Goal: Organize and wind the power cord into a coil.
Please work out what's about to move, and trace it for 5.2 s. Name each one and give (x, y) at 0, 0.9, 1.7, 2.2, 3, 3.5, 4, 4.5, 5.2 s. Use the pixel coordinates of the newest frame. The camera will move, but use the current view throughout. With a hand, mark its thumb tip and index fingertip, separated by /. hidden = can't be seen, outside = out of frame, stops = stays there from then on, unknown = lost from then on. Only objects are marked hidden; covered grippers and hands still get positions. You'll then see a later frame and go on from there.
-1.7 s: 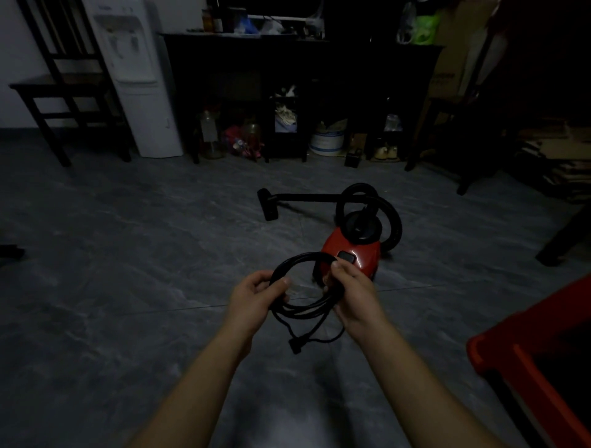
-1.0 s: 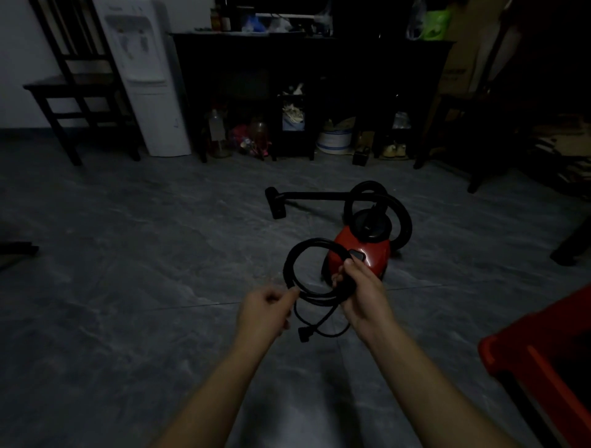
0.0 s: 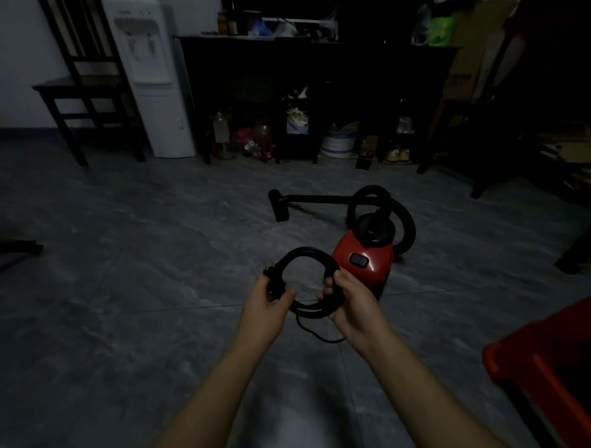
black power cord with plug: (306, 283) (295, 284) (289, 283) (290, 291) (301, 314) (310, 321) (308, 327) (312, 328) (323, 325)
left hand: (294, 288)/(287, 270) (276, 270)/(265, 261) (266, 270)/(275, 271) (268, 278)/(276, 285) (283, 313)/(288, 316) (290, 309)/(290, 339) (291, 283)/(274, 273) (305, 307)/(309, 307) (310, 313)/(304, 296)
right hand: (329, 274)/(327, 273) (324, 283)/(316, 278) (316, 287)/(305, 297) (320, 294)/(330, 284) (323, 316)/(318, 297) (331, 313)/(325, 307) (327, 315)/(330, 320) (326, 308)/(325, 303) (338, 306)/(332, 301)

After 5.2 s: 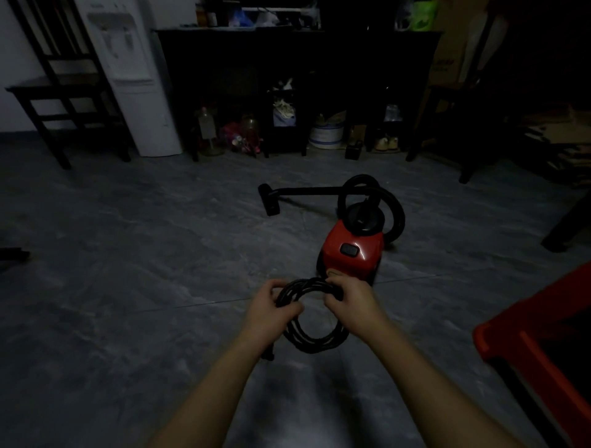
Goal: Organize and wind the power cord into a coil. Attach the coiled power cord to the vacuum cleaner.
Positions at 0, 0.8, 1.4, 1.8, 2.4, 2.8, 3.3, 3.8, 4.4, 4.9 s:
black power cord with plug: (313, 315) (321, 315) (328, 307) (353, 311) (348, 303) (356, 299) (325, 270) (333, 252) (341, 257) (337, 273)
left hand: (300, 304)/(292, 287) (296, 313)/(301, 299) (310, 297)/(312, 288) (331, 302)/(334, 289) (328, 296)/(327, 287) (337, 293)/(334, 285) (309, 257)/(307, 253) (326, 248)/(320, 230) (338, 268)/(340, 261) (327, 268)/(332, 267)
right hand: (327, 295)/(321, 291) (330, 295)/(329, 294) (336, 283)/(334, 290) (356, 285)/(364, 298) (364, 279)/(356, 274) (367, 271)/(361, 269) (342, 256)/(337, 252) (345, 251)/(337, 249) (343, 244)/(343, 246) (347, 267)/(348, 255)

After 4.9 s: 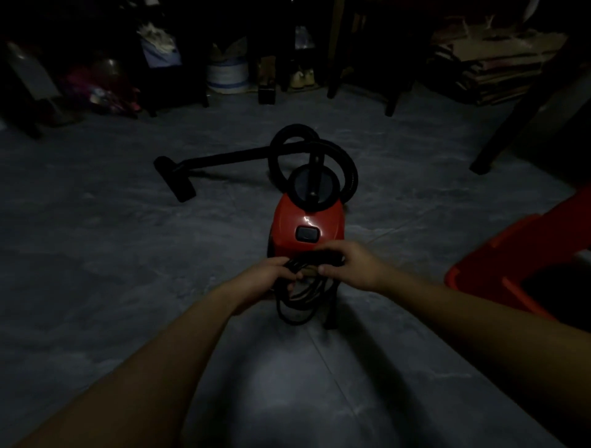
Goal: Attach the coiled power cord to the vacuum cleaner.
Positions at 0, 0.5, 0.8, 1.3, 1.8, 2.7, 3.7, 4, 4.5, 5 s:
black power cord with plug: (307, 282) (299, 297) (305, 295) (306, 265) (312, 275) (300, 276) (306, 283) (320, 295) (322, 289) (322, 287)
left hand: (292, 280)/(300, 276) (288, 282)/(286, 277) (286, 291)/(285, 282) (285, 262)/(286, 249) (295, 273)/(295, 247) (283, 270)/(282, 259) (289, 277)/(286, 272) (307, 288)/(302, 283) (310, 282)/(305, 284) (310, 280)/(300, 291)
right hand: (318, 270)/(314, 251) (317, 290)/(318, 287) (324, 285)/(326, 286) (326, 261)/(327, 262) (335, 266)/(331, 263) (317, 265)/(321, 265) (323, 272)/(324, 275) (338, 282)/(338, 281) (343, 274)/(342, 278) (340, 275)/(344, 277)

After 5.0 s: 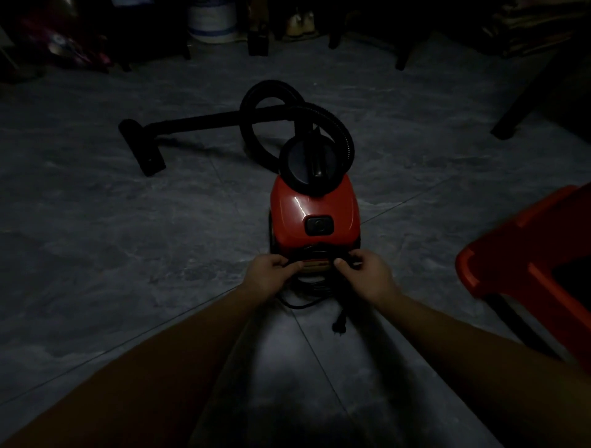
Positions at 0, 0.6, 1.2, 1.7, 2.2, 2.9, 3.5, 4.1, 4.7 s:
left hand: (301, 264)/(289, 276) (304, 263)/(296, 268) (309, 256)/(298, 263) (311, 259)/(297, 275) (303, 263)/(291, 274) (302, 258)/(295, 271) (300, 260)/(293, 268) (304, 256)/(294, 272) (302, 255)/(298, 264)
right hand: (337, 258)/(341, 260) (339, 263)/(343, 262) (342, 262)/(345, 264) (343, 263)/(346, 261) (337, 258)/(339, 261) (339, 256)/(341, 260) (337, 258)/(342, 261) (340, 258)/(341, 256) (335, 249)/(343, 246)

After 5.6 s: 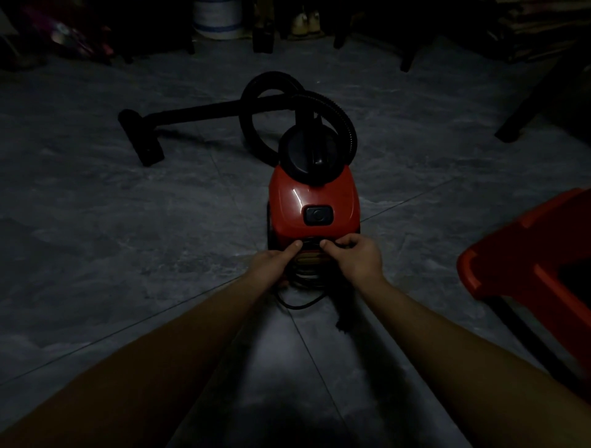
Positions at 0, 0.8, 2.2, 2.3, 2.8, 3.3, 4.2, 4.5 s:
right hand: (320, 240)/(332, 248) (335, 249)/(336, 250) (342, 248)/(340, 247) stops

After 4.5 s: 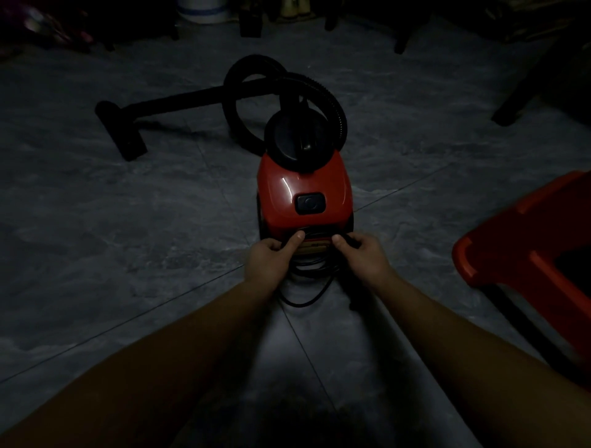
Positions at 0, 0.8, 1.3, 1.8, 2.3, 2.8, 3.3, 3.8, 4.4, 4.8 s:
left hand: (302, 232)/(287, 257) (303, 238)/(282, 262) (297, 237)/(283, 257) (296, 235)/(291, 252) (298, 232)/(290, 253) (296, 232)/(287, 256) (292, 230)/(289, 250) (291, 227)/(275, 257) (296, 239)/(277, 255) (292, 229)/(277, 256)

